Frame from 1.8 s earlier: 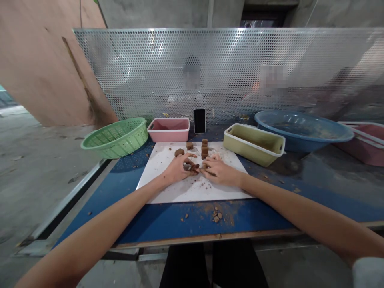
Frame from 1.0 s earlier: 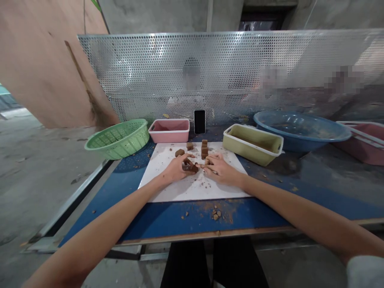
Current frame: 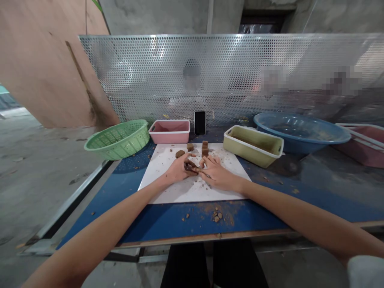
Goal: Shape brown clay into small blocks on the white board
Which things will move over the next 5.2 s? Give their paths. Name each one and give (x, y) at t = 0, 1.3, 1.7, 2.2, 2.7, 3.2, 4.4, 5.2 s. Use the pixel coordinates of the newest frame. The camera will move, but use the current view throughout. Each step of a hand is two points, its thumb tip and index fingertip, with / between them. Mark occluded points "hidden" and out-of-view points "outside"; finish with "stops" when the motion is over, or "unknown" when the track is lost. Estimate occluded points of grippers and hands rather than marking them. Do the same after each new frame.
left hand: (198, 175)/(196, 158) (197, 174)/(196, 156) (197, 174)/(197, 156) (197, 174)/(196, 157) (197, 174)/(196, 156) (197, 174)/(197, 156) (184, 175)/(190, 158) (181, 174)/(189, 156)

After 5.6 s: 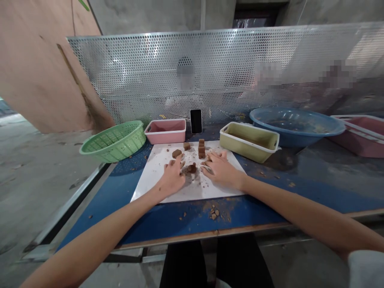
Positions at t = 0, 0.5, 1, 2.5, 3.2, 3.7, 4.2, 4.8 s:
left hand: (182, 176)/(186, 154) (187, 183)/(185, 155) (179, 172)/(184, 151) (198, 169)/(196, 175) (199, 166)/(197, 175) (198, 166)/(196, 175) (189, 158)/(187, 164) (187, 167)/(184, 170)
right hand: (200, 168)/(204, 170) (197, 177)/(200, 176) (198, 170)/(203, 174) (197, 173)/(197, 172) (198, 170)/(195, 171) (198, 168)/(196, 170) (209, 157)/(208, 164) (199, 168)/(205, 165)

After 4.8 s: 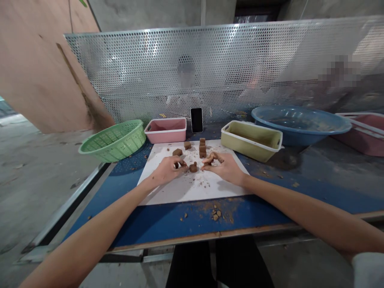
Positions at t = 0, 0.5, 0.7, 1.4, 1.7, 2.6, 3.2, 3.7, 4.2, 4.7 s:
left hand: (187, 167)/(185, 169) (183, 170)/(186, 171) (179, 170)/(187, 166) (195, 170)/(193, 160) (195, 171)/(193, 158) (196, 172)/(191, 161) (194, 175)/(196, 154) stops
right hand: (200, 168)/(206, 165) (206, 157)/(198, 155) (206, 157)/(198, 153) (205, 169)/(199, 169) (205, 173)/(206, 176) (205, 172)/(204, 174) (203, 176)/(198, 175) (199, 175)/(200, 176) (204, 175)/(208, 178) (205, 172)/(206, 176)

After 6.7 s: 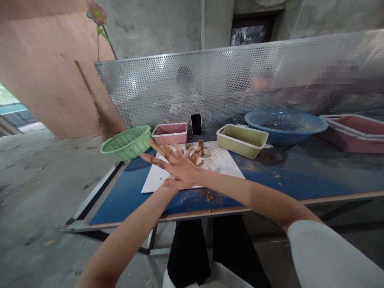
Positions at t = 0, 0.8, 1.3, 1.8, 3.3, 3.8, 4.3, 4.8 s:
small rolled piece of brown clay: hidden hidden hidden (188, 164) (172, 147) (173, 149) (178, 149) (194, 153)

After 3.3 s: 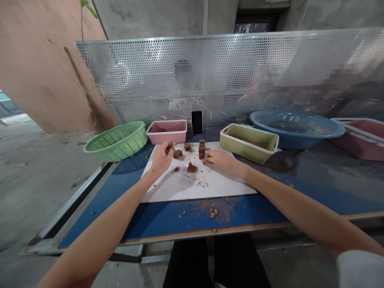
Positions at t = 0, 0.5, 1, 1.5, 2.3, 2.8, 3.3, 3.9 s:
small rolled piece of brown clay: (169, 149) (169, 150) (176, 151) (196, 158) (193, 156) (196, 159) (179, 152) (164, 147)
left hand: (171, 148)/(176, 146) (173, 149)/(177, 148) (178, 152)/(183, 152) (199, 156)/(197, 166) (194, 152)/(193, 158) (199, 160)/(198, 166) (168, 147)/(169, 145) (170, 148)/(170, 149)
right hand: (204, 164)/(203, 167) (204, 164)/(202, 164) (204, 154)/(203, 155) (199, 160)/(196, 158) (202, 160)/(197, 159) (198, 163)/(197, 161) (198, 163)/(197, 162) (199, 175)/(198, 173)

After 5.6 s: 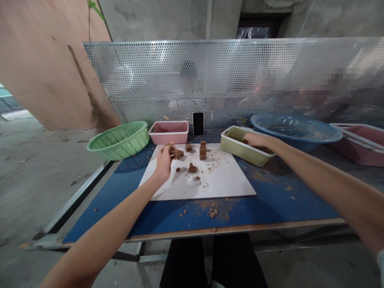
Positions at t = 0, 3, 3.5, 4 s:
right hand: (245, 146)/(243, 148) (239, 139)/(241, 143) (235, 137)/(241, 138) (237, 133)/(240, 135)

